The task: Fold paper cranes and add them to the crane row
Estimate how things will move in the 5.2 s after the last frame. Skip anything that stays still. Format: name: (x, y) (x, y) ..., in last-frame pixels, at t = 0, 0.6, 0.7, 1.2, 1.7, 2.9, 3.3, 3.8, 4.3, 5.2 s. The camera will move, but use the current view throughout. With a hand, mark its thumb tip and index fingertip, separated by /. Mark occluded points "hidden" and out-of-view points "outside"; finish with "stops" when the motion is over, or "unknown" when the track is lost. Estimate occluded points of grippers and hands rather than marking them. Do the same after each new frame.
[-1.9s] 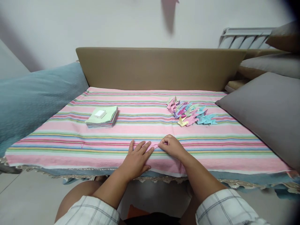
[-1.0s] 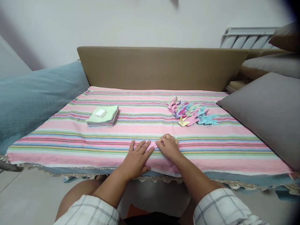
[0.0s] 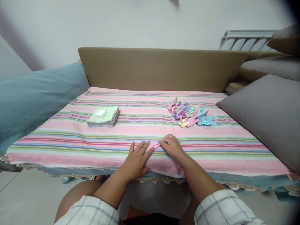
pink origami paper: (155, 146) (155, 146) (155, 146) (155, 146) (155, 146) (143, 148) stops
right hand: (160, 139)/(162, 147) (159, 141)/(161, 146) (158, 142)/(161, 145) (159, 142)/(161, 145) (159, 145)/(161, 143) (150, 150)/(147, 147) (150, 152)/(145, 151) (150, 154)/(144, 153) (148, 155)/(144, 152) (148, 156)/(144, 152)

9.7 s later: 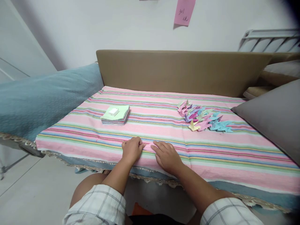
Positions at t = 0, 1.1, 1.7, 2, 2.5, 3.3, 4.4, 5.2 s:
pink origami paper: (148, 147) (150, 146) (152, 145) (152, 146) (152, 146) (150, 147) (154, 147) (157, 146)
left hand: (144, 144)/(141, 146) (149, 152)/(151, 149) (148, 153)/(152, 147) (148, 153)/(153, 148) (149, 153)/(153, 150) (145, 157)/(147, 151) (149, 162)/(158, 154) (150, 161)/(157, 154)
right hand: (156, 155)/(151, 147) (156, 154)/(151, 146) (155, 154)/(151, 149) (155, 154)/(151, 150) (155, 154)/(150, 151) (155, 159)/(151, 151) (162, 154)/(158, 155) (163, 149)/(158, 148)

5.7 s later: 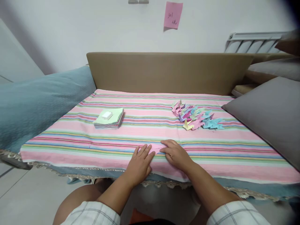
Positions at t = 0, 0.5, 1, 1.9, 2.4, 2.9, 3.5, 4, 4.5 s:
pink origami paper: (157, 148) (155, 148) (150, 149) (158, 146) (153, 147) (155, 148) (157, 147) stops
left hand: (148, 164)/(156, 153) (149, 165)/(156, 153) (147, 153)/(149, 152) (161, 169)/(162, 150) (160, 170)/(161, 152) (160, 169)/(161, 149) (158, 167)/(158, 151) (157, 154)/(157, 152) (157, 151)/(154, 151)
right hand: (167, 152)/(159, 151) (160, 154)/(155, 147) (155, 161)/(151, 149) (163, 143)/(161, 141) (155, 154)/(152, 143) (154, 156)/(153, 141) (160, 155)/(158, 144) (161, 152)/(161, 151) (162, 150)/(162, 152)

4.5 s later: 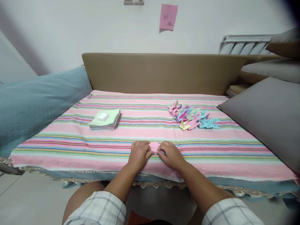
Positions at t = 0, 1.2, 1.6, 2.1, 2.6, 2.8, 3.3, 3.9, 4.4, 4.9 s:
right hand: (159, 151)/(158, 153) (155, 149)/(157, 152) (156, 149)/(158, 152) (155, 151)/(155, 151) (154, 150)/(156, 152) (156, 149)/(157, 151) (156, 149)/(157, 148) (160, 148)/(157, 148) (164, 152)/(154, 152) (165, 151)/(157, 153)

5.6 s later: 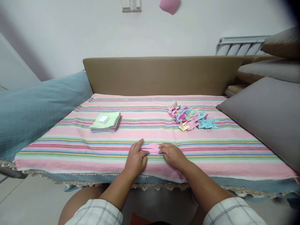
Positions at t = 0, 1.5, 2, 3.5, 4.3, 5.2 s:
left hand: (143, 155)/(149, 153) (151, 157)/(155, 152) (156, 158)/(156, 150) (152, 152)/(151, 154) (151, 151)/(150, 154) (150, 151)/(155, 147)
right hand: (165, 153)/(157, 154) (164, 150)/(158, 149) (164, 153)/(158, 151) (157, 155)/(156, 152) (156, 151)/(157, 153) (159, 150)/(155, 147)

